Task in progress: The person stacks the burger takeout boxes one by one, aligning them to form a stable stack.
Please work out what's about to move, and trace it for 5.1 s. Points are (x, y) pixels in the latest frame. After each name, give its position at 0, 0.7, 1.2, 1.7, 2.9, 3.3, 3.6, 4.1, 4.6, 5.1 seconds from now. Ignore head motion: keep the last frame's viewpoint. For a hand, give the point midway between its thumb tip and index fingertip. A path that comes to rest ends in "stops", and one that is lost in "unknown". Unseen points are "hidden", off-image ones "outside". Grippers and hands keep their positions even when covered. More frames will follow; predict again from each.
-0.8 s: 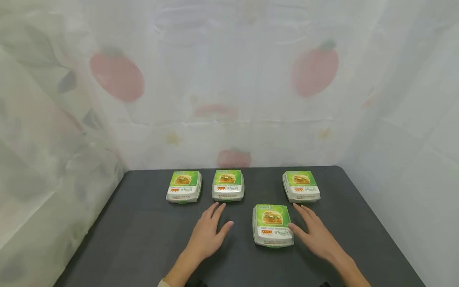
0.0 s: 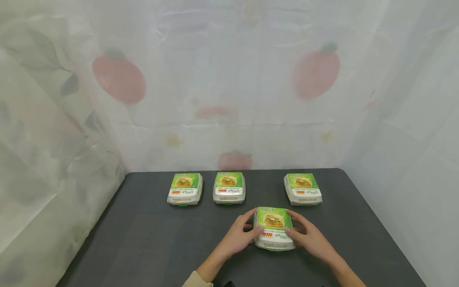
green and white burger box: (274, 228) (266, 226) (257, 228) (250, 228) (249, 232) stops
left hand: (255, 219) (250, 219) (241, 220) (234, 221) (234, 225) stops
right hand: (281, 220) (273, 218) (263, 219) (257, 220) (273, 209) (292, 190) (301, 180) (309, 178) (307, 185) (307, 186)

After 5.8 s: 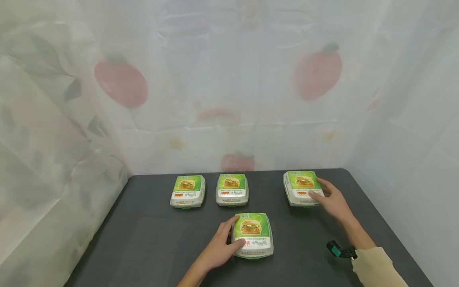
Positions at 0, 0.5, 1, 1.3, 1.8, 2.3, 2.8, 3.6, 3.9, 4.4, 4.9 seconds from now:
green and white burger box: (303, 188) (295, 190) (284, 198) (277, 205) (271, 212) (271, 214) (267, 217) (254, 221) stops
left hand: (238, 228) (238, 228) (238, 228) (238, 227) (238, 227) (240, 221) (249, 220) (237, 219) stops
right hand: (310, 185) (303, 185) (291, 194) (283, 201) (277, 207) (277, 208) (274, 212) (264, 222) stops

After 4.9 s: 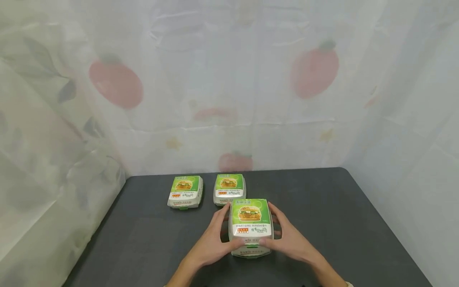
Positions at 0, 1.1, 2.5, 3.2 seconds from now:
green and white burger box: (186, 192) (186, 192) (185, 189) (183, 181)
left hand: (230, 219) (175, 187) (176, 189) (173, 181)

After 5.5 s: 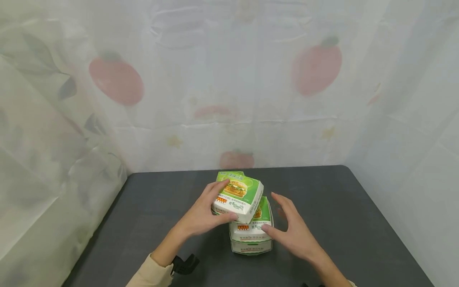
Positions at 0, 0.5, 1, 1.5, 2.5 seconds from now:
green and white burger box: (237, 199) (241, 199) (249, 198) (252, 204) (252, 205)
left hand: (227, 198) (231, 200) (232, 202) (234, 208) (217, 187)
right hand: (262, 210) (253, 210) (262, 201) (265, 204) (263, 206)

